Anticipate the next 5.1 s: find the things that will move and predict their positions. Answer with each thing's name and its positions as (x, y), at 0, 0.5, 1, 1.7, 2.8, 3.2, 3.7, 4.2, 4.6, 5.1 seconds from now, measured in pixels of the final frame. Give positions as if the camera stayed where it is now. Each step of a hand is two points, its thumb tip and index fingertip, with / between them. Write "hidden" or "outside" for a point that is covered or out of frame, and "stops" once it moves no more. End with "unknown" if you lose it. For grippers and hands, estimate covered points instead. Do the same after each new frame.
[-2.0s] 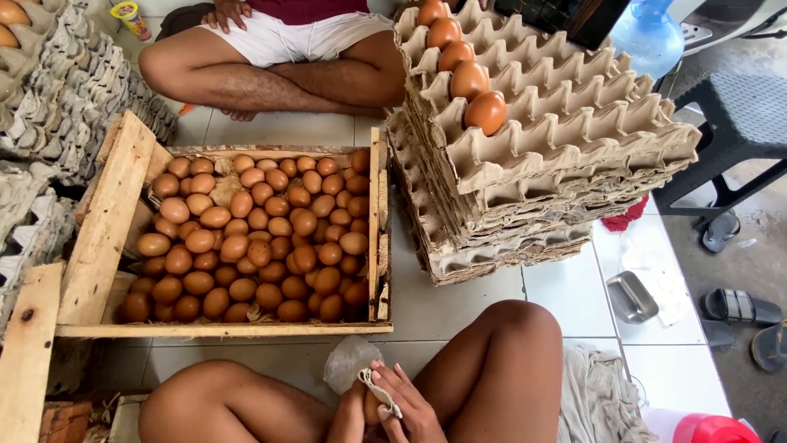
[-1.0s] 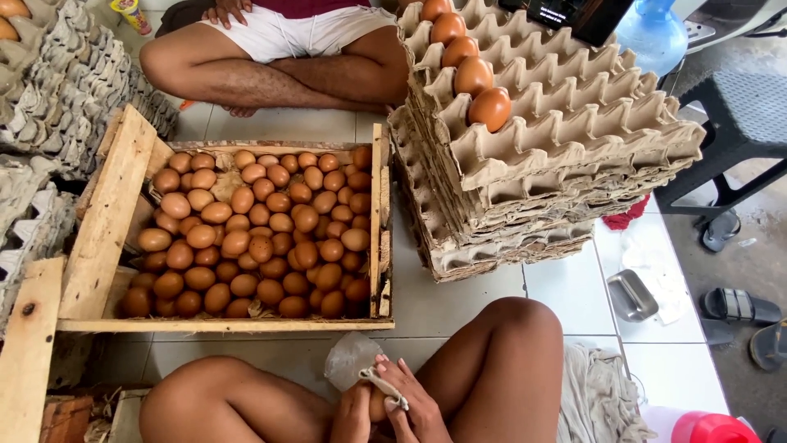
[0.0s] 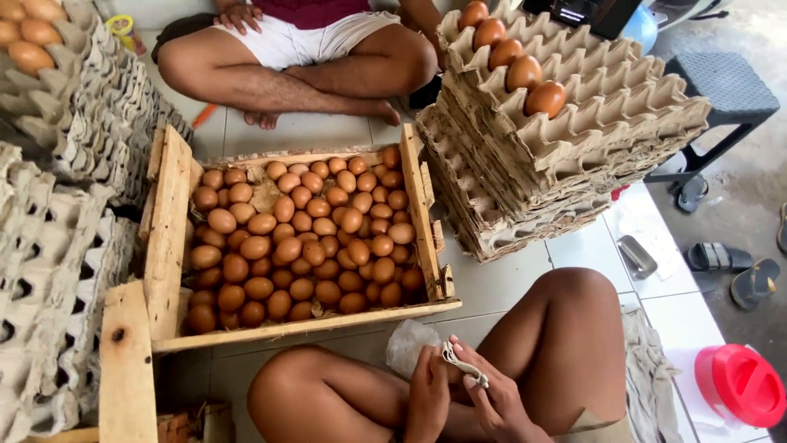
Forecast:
brown egg: (450, 369) (461, 365) (476, 364) (447, 351) (478, 373) (488, 376) (487, 379) (483, 371) (471, 362) (445, 362)
small folded grey-beige scrubbing pad: (464, 364) (476, 348) (478, 337) (463, 337) (470, 355) (480, 357) (479, 360) (477, 353) (475, 341) (471, 343)
left hand: (439, 352)/(450, 364) (453, 350)/(456, 359) (473, 353)/(471, 355) (453, 352)/(442, 337) (434, 423)/(422, 441) unknown
right hand: (468, 377)/(454, 347) (481, 359)/(464, 340) (482, 347)/(482, 363) (468, 350)/(458, 361) (483, 346)/(461, 351) (493, 349)/(469, 355) (492, 351)/(471, 354) (490, 346)/(469, 347) (482, 341)/(482, 358) (476, 352)/(477, 369)

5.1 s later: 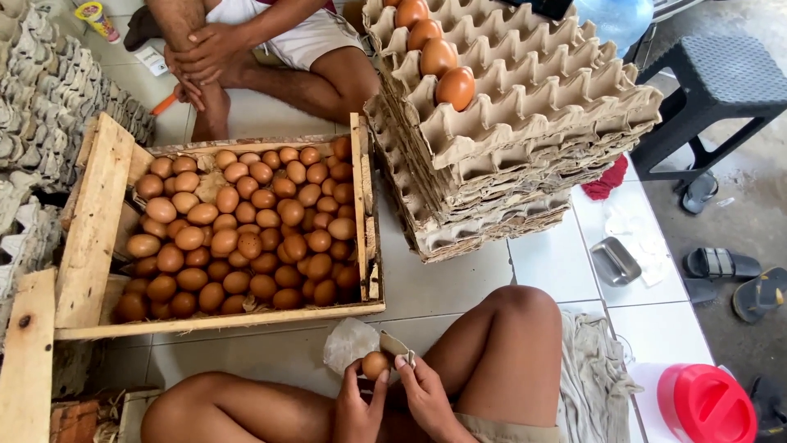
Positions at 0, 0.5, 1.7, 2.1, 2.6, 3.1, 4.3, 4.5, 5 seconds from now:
right hand: (400, 357)/(399, 375) (399, 356)/(394, 366) (391, 367)/(378, 369) (392, 366)/(378, 365) (396, 364)/(379, 353) (396, 363)/(380, 355) (390, 370)/(375, 363) (393, 365)/(378, 359) (391, 368)/(376, 354)

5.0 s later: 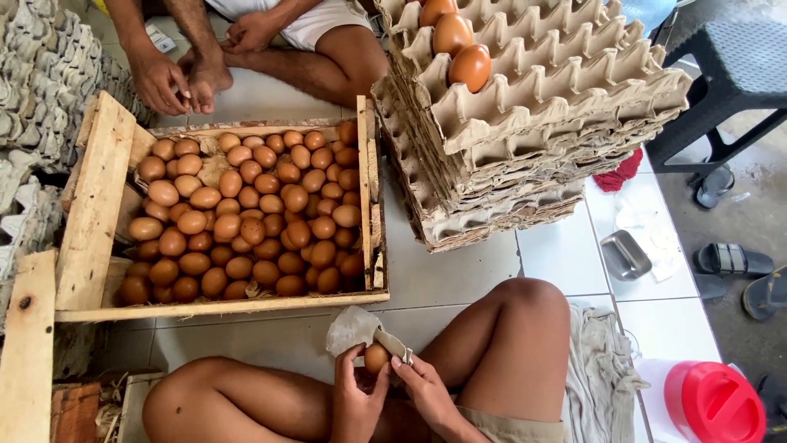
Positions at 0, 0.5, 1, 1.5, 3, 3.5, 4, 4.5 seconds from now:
brown egg: (376, 358) (386, 366) (378, 359) (375, 358) (391, 367) (386, 367) (377, 370) (374, 368)
left hand: (390, 369)/(367, 346) (395, 372)/(379, 351) (382, 366)/(372, 348) (385, 367)/(370, 347) (273, 400)/(240, 361) (324, 410)/(316, 379) (386, 389)/(370, 355) (387, 381)/(371, 353)
right hand: (394, 359)/(379, 343) (395, 357)/(381, 344) (395, 358)/(382, 358) (393, 358)/(383, 361) (399, 347)/(381, 353) (395, 347)/(376, 360) (386, 354)/(381, 365) (385, 357)/(380, 371)

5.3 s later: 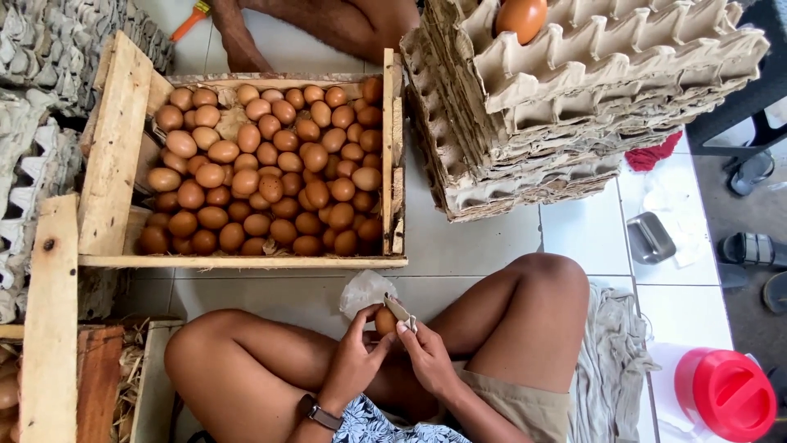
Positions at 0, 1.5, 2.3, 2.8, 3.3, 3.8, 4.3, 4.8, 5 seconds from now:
left hand: (397, 334)/(388, 309) (390, 328)/(385, 308) (399, 336)/(396, 315) (396, 331)/(392, 308) (402, 342)/(395, 323) (393, 336)/(388, 316) (392, 333)/(387, 309) (395, 334)/(392, 311) (396, 334)/(393, 311)
right hand: (400, 323)/(390, 302) (399, 330)/(391, 303) (402, 329)/(393, 303) (404, 326)/(405, 330) (406, 330)/(393, 307) (403, 330)/(399, 333) (401, 332)/(393, 304) (403, 329)/(397, 332) (401, 333)/(394, 303)

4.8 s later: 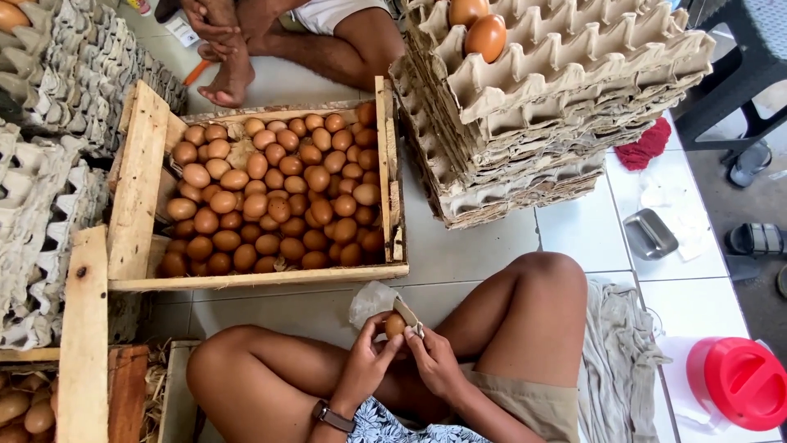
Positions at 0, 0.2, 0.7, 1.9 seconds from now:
left hand: (400, 337)/(397, 316) (401, 337)/(398, 315) (394, 329)/(397, 315) (395, 331)/(403, 343)
right hand: (407, 332)/(403, 336) (406, 335)/(398, 308) (405, 336)/(398, 307) (404, 339)/(391, 315)

